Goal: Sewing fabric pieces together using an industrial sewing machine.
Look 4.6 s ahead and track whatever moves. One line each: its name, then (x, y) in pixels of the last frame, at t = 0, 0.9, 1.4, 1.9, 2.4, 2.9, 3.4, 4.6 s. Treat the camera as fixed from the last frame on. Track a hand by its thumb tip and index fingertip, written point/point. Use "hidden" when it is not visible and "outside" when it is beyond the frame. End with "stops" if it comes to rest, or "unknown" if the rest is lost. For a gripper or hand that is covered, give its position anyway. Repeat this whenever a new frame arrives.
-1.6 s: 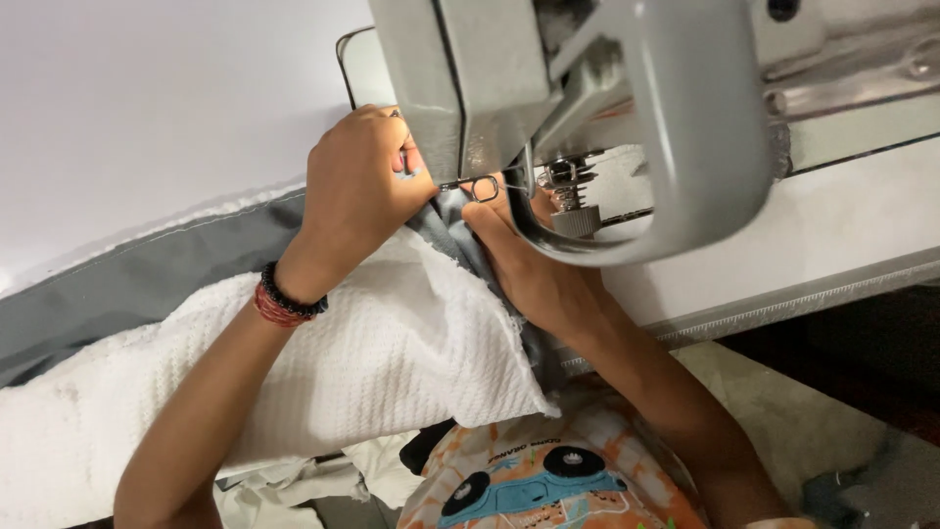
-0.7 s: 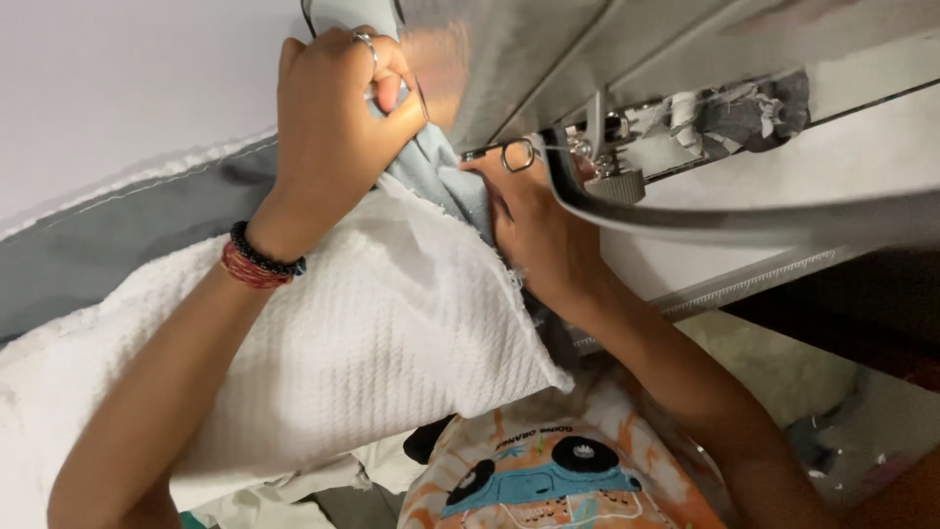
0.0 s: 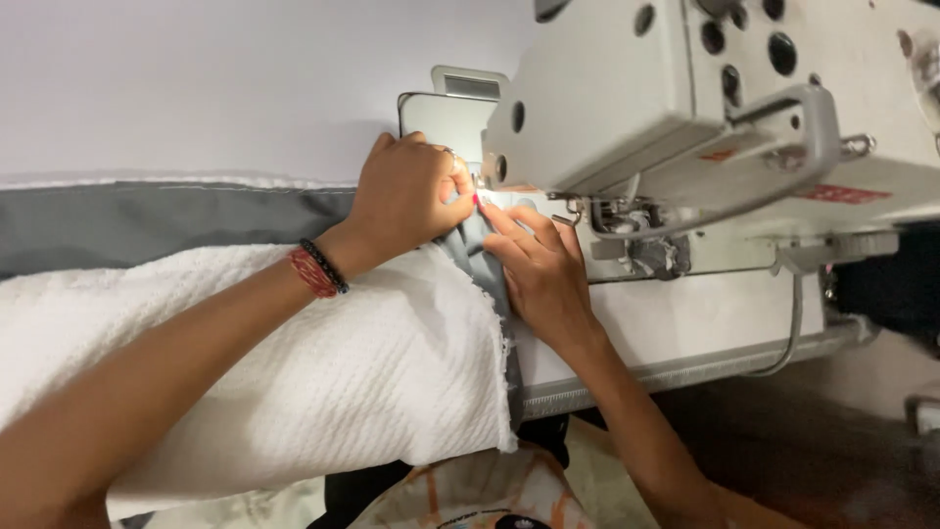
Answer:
white quilted fabric with grey panel: (294, 323) (293, 319) (289, 343) (288, 327) (295, 323) (299, 321) (307, 343) (334, 326)
left hand: (463, 193)/(454, 198) (461, 188)/(447, 188) (449, 275)/(464, 262) (415, 264)/(449, 245) (421, 262)/(441, 250) (422, 268)/(433, 249) (420, 274)/(440, 268) (419, 320)/(448, 310)
right hand: (502, 259)/(486, 248) (504, 253)/(498, 241) (502, 264)/(499, 247) (500, 245)/(498, 206) (497, 210)/(489, 207) (490, 224)/(476, 215) (509, 256)/(503, 247) (504, 312)/(501, 307)

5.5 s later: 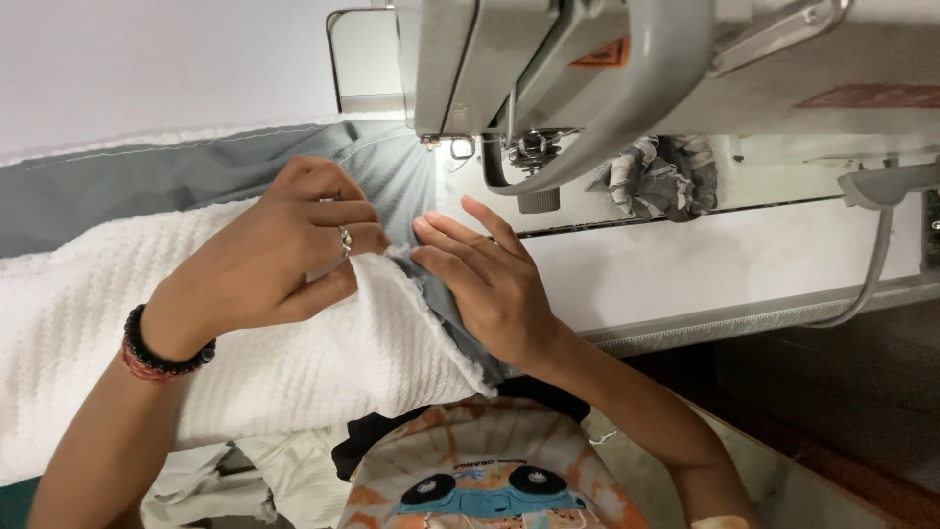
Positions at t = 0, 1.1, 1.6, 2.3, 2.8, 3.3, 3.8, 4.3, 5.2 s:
white quilted fabric with grey panel: (242, 294) (243, 292) (239, 286) (242, 288) (238, 285) (247, 263) (283, 353) (314, 469) (233, 375)
left hand: (354, 280)/(371, 258) (361, 277)/(383, 251) (373, 282)/(411, 220) (411, 258)/(408, 196) (418, 249)/(411, 189) (405, 208)/(402, 141) (379, 457)/(392, 406) (258, 522)/(280, 514) (174, 490)/(189, 474)
right hand: (439, 258)/(422, 248) (457, 233)/(440, 222) (450, 249)/(434, 235) (459, 257)/(438, 235) (462, 253)/(440, 227) (459, 219)/(430, 185) (477, 347)/(474, 329) (451, 525)/(451, 461) (458, 431)/(475, 418)

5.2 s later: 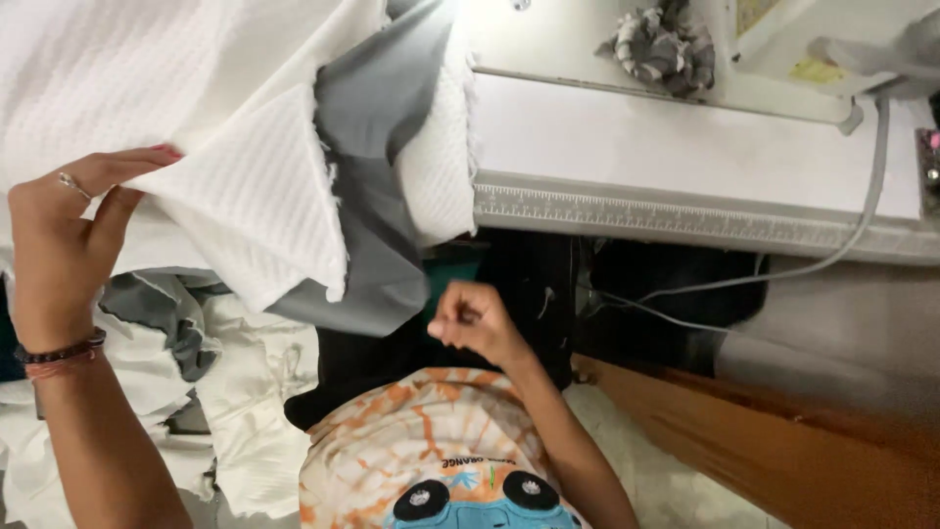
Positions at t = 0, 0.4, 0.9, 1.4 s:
white quilted fabric with grey panel: (242, 125) (229, 119) (263, 154) (270, 202)
left hand: (156, 186)/(176, 166) (159, 187)/(180, 158) (385, 314)/(399, 287) (423, 334)/(410, 319)
right hand: (439, 324)/(458, 317) (450, 260)/(479, 203) (456, 296)/(448, 294) (462, 300)/(452, 299)

